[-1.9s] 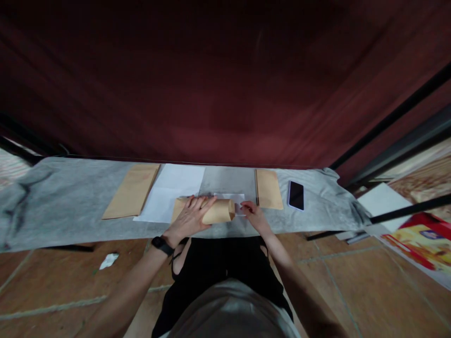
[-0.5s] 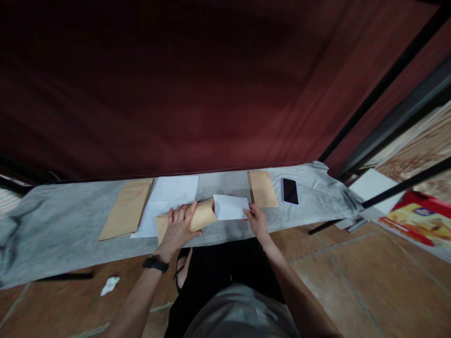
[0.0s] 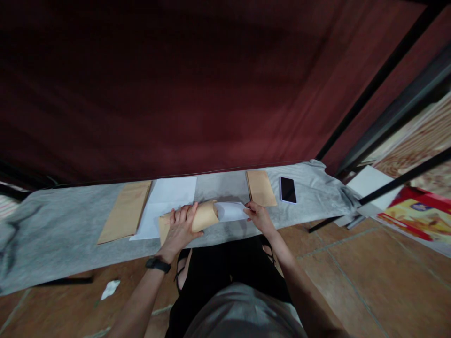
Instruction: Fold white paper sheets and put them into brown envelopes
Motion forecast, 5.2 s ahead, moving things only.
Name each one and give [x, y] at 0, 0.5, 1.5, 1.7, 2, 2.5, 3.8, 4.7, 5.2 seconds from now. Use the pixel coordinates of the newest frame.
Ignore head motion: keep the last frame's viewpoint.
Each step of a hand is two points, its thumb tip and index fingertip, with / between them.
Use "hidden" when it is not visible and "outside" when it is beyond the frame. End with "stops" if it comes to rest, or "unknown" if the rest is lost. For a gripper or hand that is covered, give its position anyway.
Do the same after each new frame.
brown envelope: [189, 221] [202, 219] [209, 218] [215, 208] [219, 202] [219, 198] stops
folded white paper sheet: [230, 211] [232, 209] [236, 209] [241, 207] hidden hidden hidden hidden hidden
left hand: [201, 230]/[196, 204] [213, 232]/[209, 204] [217, 232]/[218, 204] [217, 223]/[210, 200] [219, 218]/[213, 213] [230, 219]/[227, 216] [215, 219]/[219, 212] [226, 197]/[226, 189] [227, 189]/[228, 181]
right hand: [245, 210]/[245, 212] [235, 214]/[234, 217] [234, 217]/[235, 212] [236, 214]/[236, 214] [236, 212]/[237, 211] [236, 212]/[235, 212] [238, 214]/[238, 217] [232, 217]/[229, 209] [232, 217]/[228, 210]

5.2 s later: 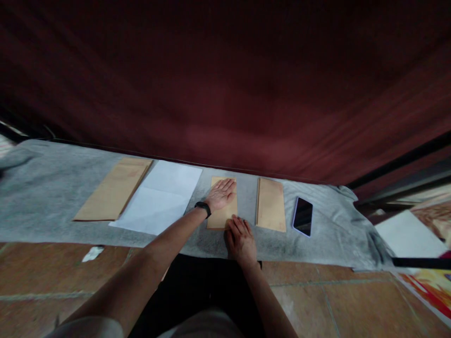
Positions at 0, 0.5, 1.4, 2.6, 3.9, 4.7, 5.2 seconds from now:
left hand: [233, 195]/[236, 185] [230, 222]/[235, 210] [211, 236]/[220, 232] [215, 234]/[220, 230] [216, 234]/[221, 229] [214, 233]/[220, 230] [214, 242]/[226, 234]
right hand: [230, 233]/[227, 222] [236, 233]/[230, 221] [232, 238]/[226, 232] [226, 193]/[233, 183] [225, 233]/[220, 230] [230, 231]/[227, 230] [230, 231]/[227, 228]

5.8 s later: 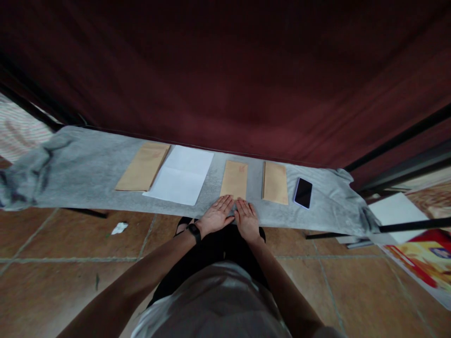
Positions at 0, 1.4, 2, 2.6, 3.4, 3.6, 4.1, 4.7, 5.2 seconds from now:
left hand: [233, 217]/[234, 202] [248, 174]/[246, 164] [241, 191]/[246, 184] [236, 216]/[238, 199] [231, 218]/[233, 200] [230, 219]/[231, 199] [230, 216]/[228, 198] [231, 217]/[234, 200] [229, 217]/[227, 199]

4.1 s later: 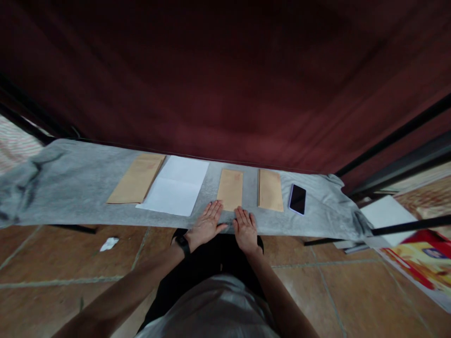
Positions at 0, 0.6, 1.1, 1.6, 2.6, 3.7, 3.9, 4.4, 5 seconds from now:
left hand: [226, 226]/[224, 208] [227, 227]/[230, 209] [226, 227]/[224, 209] [235, 207]/[236, 196] unknown

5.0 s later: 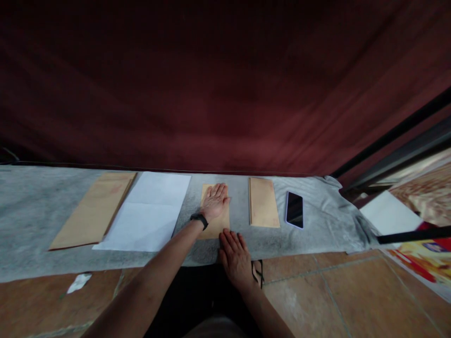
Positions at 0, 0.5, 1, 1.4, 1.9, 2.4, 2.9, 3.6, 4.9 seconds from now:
left hand: [228, 199]/[228, 188] [227, 210]/[230, 200] [225, 233]/[229, 219] [219, 262]/[223, 236] [215, 266]/[221, 240] stops
right hand: [223, 250]/[220, 235] [223, 251]/[220, 236] [224, 252]/[221, 238] [225, 252]/[221, 238] [222, 250]/[218, 235] [222, 249]/[219, 234] [225, 240]/[223, 226] [215, 220]/[211, 209] [205, 207]/[202, 197]

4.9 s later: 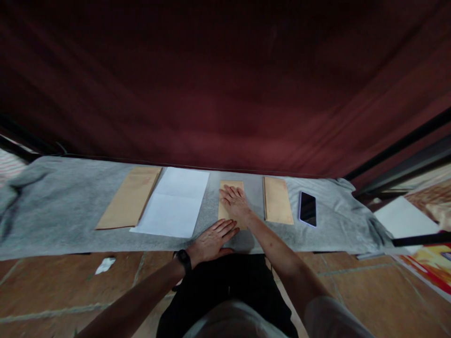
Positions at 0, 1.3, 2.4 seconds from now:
left hand: [233, 253]/[239, 231] [236, 254]/[239, 228] [241, 215]/[240, 201]
right hand: [223, 200]/[221, 192] [240, 242]/[238, 227] [242, 240]/[238, 228]

